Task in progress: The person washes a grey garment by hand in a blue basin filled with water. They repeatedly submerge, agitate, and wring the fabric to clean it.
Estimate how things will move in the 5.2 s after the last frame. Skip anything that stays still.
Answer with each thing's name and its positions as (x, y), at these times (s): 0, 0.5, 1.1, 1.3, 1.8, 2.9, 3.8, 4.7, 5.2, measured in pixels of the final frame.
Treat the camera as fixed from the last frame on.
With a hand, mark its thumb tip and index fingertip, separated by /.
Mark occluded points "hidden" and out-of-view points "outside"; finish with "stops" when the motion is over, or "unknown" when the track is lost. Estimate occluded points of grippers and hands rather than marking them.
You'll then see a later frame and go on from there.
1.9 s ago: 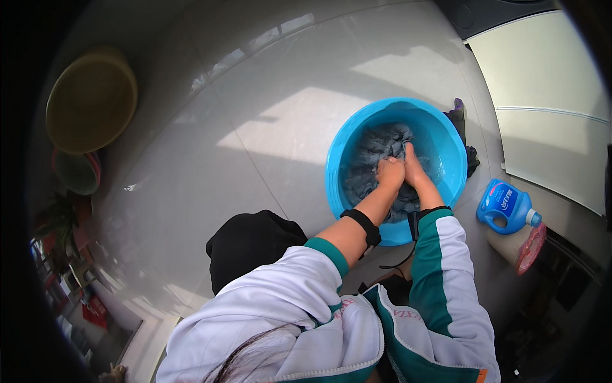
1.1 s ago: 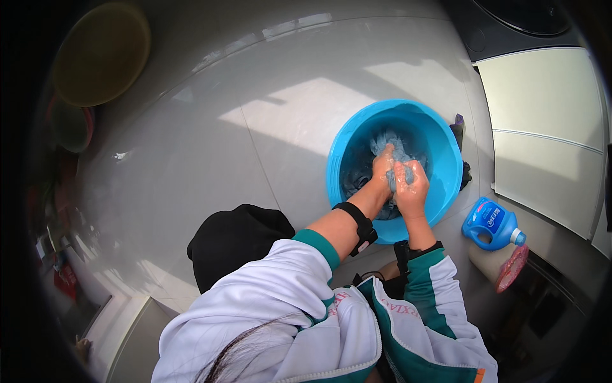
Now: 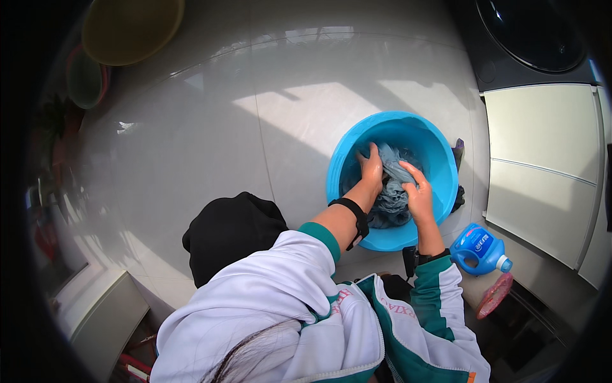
left hand: (372, 143)/(366, 154) (389, 145)/(398, 151) (378, 146)/(360, 141) (376, 149)/(357, 143) (383, 139)/(389, 143) (376, 144)/(357, 147) (392, 144)/(390, 148) (406, 151)/(400, 145) (407, 148)/(403, 141)
right hand: (407, 186)/(402, 166) (390, 166)/(402, 164) (391, 165)/(402, 151) (389, 171)/(397, 150) (397, 201)/(394, 183) (402, 167)/(404, 151) (412, 149)/(412, 154) (381, 185)/(393, 164) (378, 172)/(394, 150)

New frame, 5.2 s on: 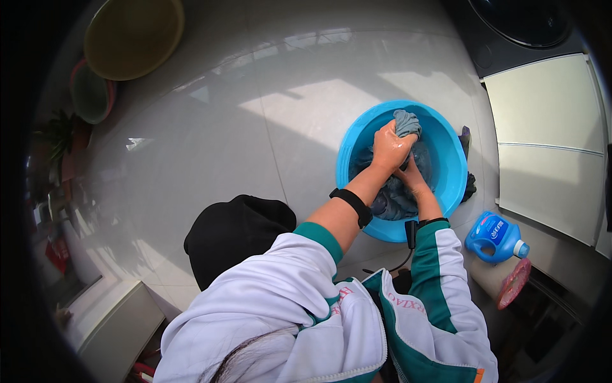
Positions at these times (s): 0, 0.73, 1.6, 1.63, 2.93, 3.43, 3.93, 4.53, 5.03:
grey garment: (402, 165) (403, 172) (395, 172) (394, 173) (398, 176) (400, 171) (400, 171) (406, 177) (399, 174)
left hand: (413, 136)/(408, 129) (394, 145)/(381, 135) (390, 132)/(405, 142) (391, 133)/(405, 142) (386, 133)/(388, 141) (390, 135)/(392, 142) (393, 151)/(375, 137) (431, 161)/(427, 149) (389, 154)/(376, 132)
right hand: (388, 164)/(402, 142) (416, 154)/(434, 140) (404, 176)/(405, 167) (401, 172)/(403, 165) (404, 168)/(406, 151) (404, 141)/(406, 146) (407, 159)/(415, 140) (409, 182)/(413, 159) (407, 157)/(424, 144)

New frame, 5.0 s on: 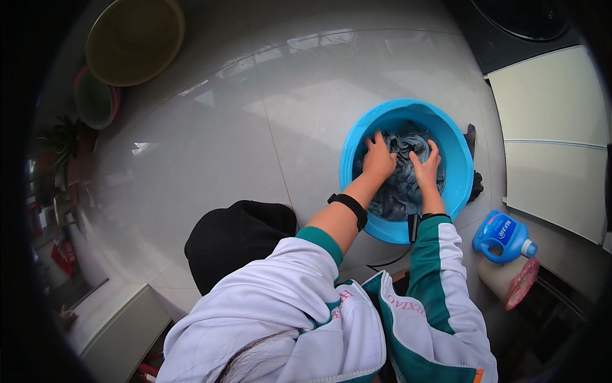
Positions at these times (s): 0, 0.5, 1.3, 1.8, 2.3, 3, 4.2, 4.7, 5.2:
grey garment: (404, 174) (404, 176) (406, 174) (403, 173) (397, 173) (394, 163) (406, 175) (401, 177) (404, 171)
left hand: (394, 155)/(379, 132) (404, 154)/(398, 156) (398, 138)/(407, 144) (396, 142)/(386, 147) (392, 134)/(399, 146) (418, 164)/(404, 165) (387, 130)/(393, 140) (395, 135)/(401, 143) (386, 135)/(384, 138)
right hand: (412, 157)/(428, 143) (407, 165)/(410, 145) (413, 139)/(414, 145) (412, 152)/(416, 142) (400, 154)/(400, 161) (420, 144)/(416, 138) (419, 162)/(420, 151) (408, 136)/(411, 144) (413, 158)/(421, 145)

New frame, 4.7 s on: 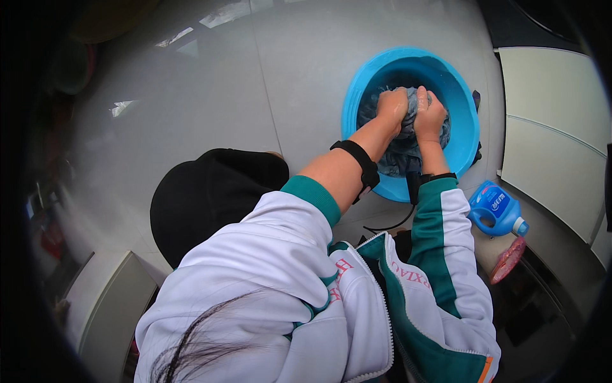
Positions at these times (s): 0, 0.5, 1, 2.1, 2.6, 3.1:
grey garment: (405, 130) (405, 125) (407, 128) (414, 132) (449, 141) (449, 135)
left hand: (402, 85)/(407, 95) (391, 84)/(387, 88) (392, 76)/(392, 86) (407, 111)/(387, 93) (401, 133)/(388, 114) (423, 152)/(415, 120)
right hand: (419, 88)/(419, 97) (415, 113)/(425, 101) (427, 123)/(420, 113) (440, 119)/(445, 122) (530, 142)/(528, 141) (518, 129)/(519, 120)

